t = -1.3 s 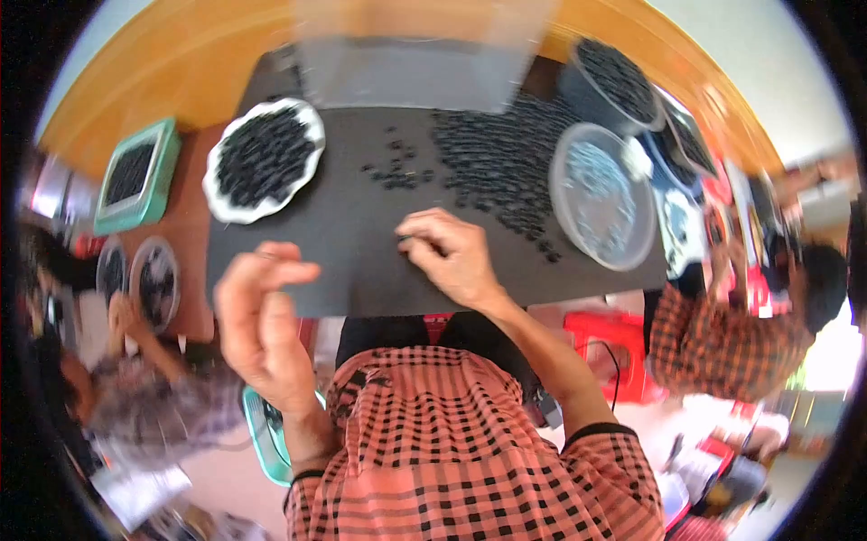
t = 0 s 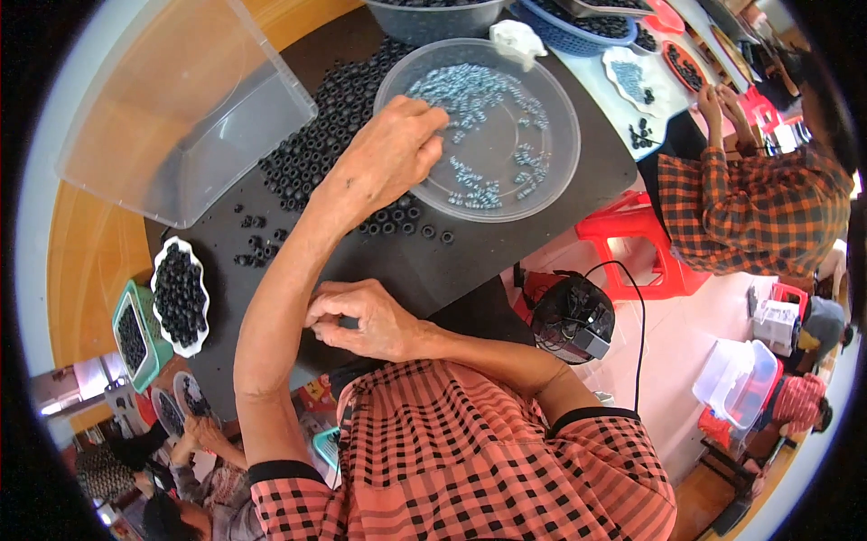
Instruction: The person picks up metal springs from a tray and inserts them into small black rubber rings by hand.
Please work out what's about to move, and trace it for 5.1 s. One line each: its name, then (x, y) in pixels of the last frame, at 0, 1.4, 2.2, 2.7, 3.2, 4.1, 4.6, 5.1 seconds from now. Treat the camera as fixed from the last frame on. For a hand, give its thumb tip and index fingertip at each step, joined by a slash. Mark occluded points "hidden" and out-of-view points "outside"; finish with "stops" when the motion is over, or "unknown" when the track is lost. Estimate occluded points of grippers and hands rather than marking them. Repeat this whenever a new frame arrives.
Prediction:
small metal spring: hidden hidden hidden hidden hidden hidden (434, 123) (295, 277)
left hand: (428, 134)/(434, 117) (293, 313)/(304, 308) (291, 311)/(302, 304) (291, 312)/(303, 304) (290, 314)/(301, 307) (292, 313)/(304, 307) (293, 312)/(304, 307) (286, 311)/(293, 306)
right hand: (320, 329)/(310, 323) (359, 196)/(348, 190) (463, 134)/(456, 123) (468, 112)/(467, 106) (492, 133)/(484, 123) (477, 131)/(475, 122) (454, 138)/(439, 123) (305, 280)/(299, 273)

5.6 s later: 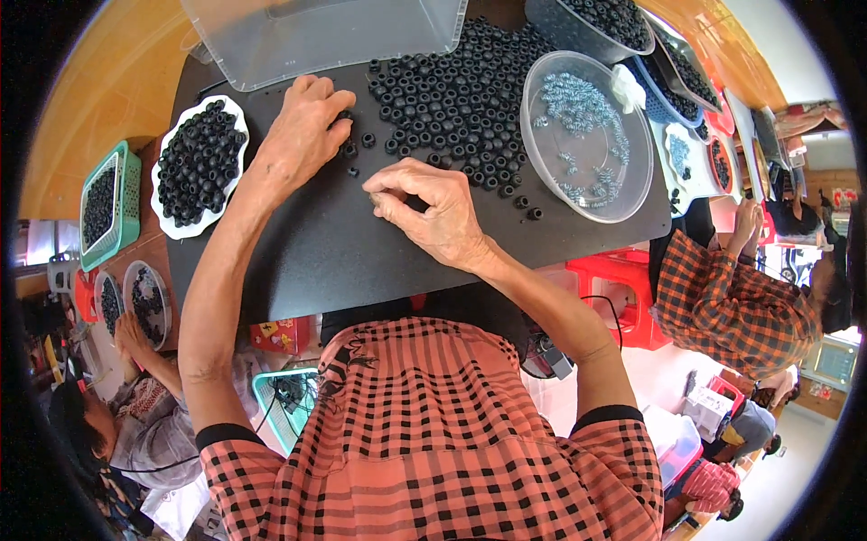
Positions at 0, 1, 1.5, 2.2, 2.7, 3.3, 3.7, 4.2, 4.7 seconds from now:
black rubber ring: (347, 118) (342, 113) (333, 123) (343, 182) (338, 183) (353, 185) (357, 191) (342, 189) (362, 199)
small metal spring: (368, 193) (381, 170) (384, 163) (355, 162) (355, 171) (355, 176) hidden hidden hidden
left hand: (341, 123)/(343, 107) (334, 119)/(342, 102) (314, 118)/(335, 109) (336, 187)/(345, 164) (337, 186)/(350, 163) (340, 190)/(364, 173) (353, 197)/(367, 179) (344, 199)/(352, 177) (348, 197)/(366, 179)
right hand: (382, 197)/(372, 188) (389, 179)/(382, 167) (393, 173)/(385, 158) (365, 169)/(358, 159) (362, 174)/(356, 162) (364, 179)/(358, 167) unknown

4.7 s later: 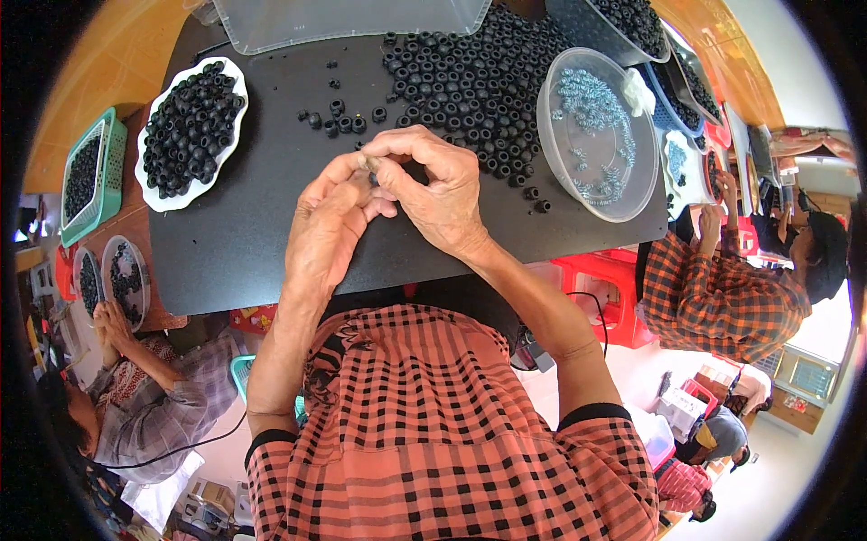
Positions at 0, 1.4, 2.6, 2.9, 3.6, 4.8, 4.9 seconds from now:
black rubber ring: (373, 179) (371, 172) (362, 169) (362, 171) (363, 200) stops
left hand: (359, 176)/(380, 158) (360, 171)/(380, 158) (356, 173)/(369, 159) (358, 174)/(370, 160) (359, 206)/(368, 197) (353, 198)/(366, 190) (353, 198)/(366, 191)
right hand: (380, 166)/(373, 154) (386, 163)/(381, 148) (386, 162)/(378, 152) (378, 175)/(376, 165) (340, 61)/(333, 54) (380, 192)/(371, 190) (380, 192)/(370, 189)

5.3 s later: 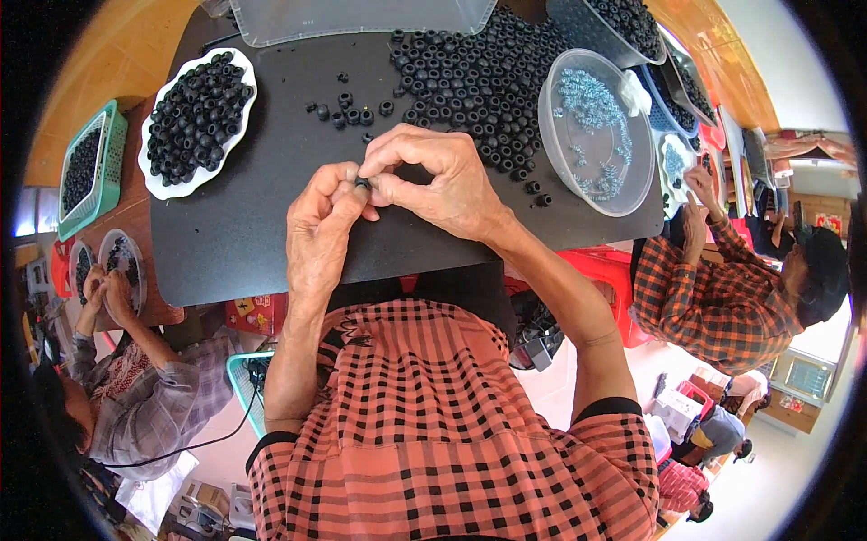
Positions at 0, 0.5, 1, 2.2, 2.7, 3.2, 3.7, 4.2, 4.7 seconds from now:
black rubber ring: (362, 184) (365, 174) (367, 176) (363, 169) (360, 176) (350, 167) (372, 148) (304, 147) (325, 175)
left hand: (358, 186)/(368, 174) (352, 180)/(367, 172) (353, 182)/(372, 172) (352, 172)/(365, 161) (354, 182)/(361, 176) (345, 171)/(356, 161) (358, 160)/(367, 140) (299, 157)/(309, 141) (318, 184)/(329, 167)
right hand: (380, 182)/(371, 172) (377, 182)/(363, 161) (376, 185)/(367, 156) (367, 183)/(363, 153) (380, 176)/(371, 160) (400, 151)/(391, 140) (388, 127)/(345, 153) (403, 121)/(346, 139) (394, 164)/(354, 139)

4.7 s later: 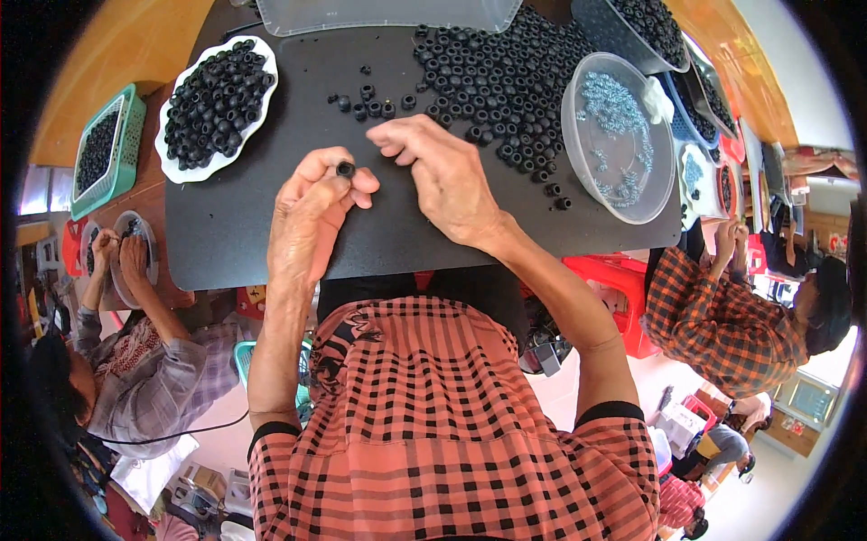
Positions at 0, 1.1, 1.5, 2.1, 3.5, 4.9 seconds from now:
black rubber ring: (345, 169) (279, 170) (312, 167) (357, 173) (364, 176) (348, 179)
left hand: (338, 178)/(349, 161) (277, 181)/(288, 163) (308, 178)/(316, 160) (348, 178)/(362, 166) (357, 184)/(365, 174) (342, 184)/(354, 176)
right hand: (415, 161)/(376, 134) (342, 203)/(337, 186) (403, 181)/(399, 168) (373, 176)/(363, 167) (382, 178)/(370, 168) (415, 116)/(407, 105)

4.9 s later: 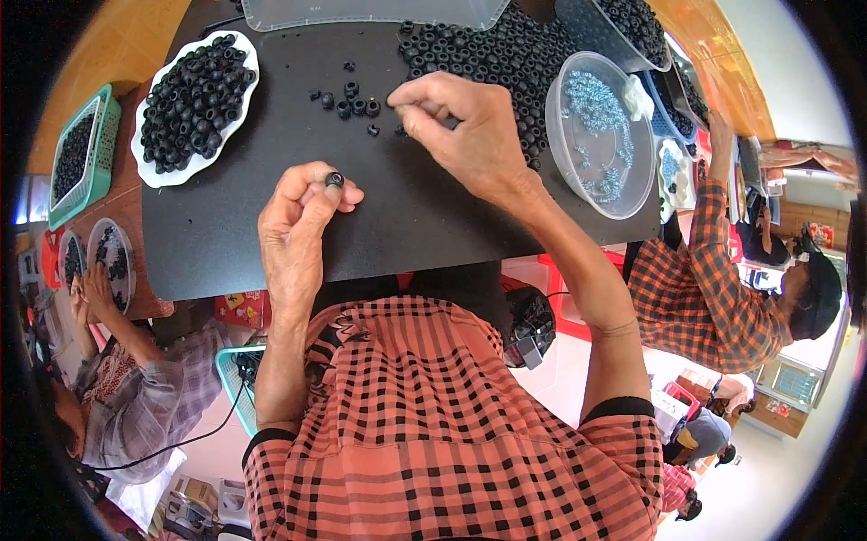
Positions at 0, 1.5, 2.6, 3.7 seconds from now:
black rubber ring: (335, 180) (352, 175) (360, 172) (364, 169)
left hand: (328, 185)/(340, 177) (344, 178)/(357, 168) (356, 179)/(364, 169) (354, 177)/(368, 165)
right hand: (403, 115)/(395, 104) (374, 174)/(360, 167) (379, 174)/(366, 161) (377, 176)/(365, 160)

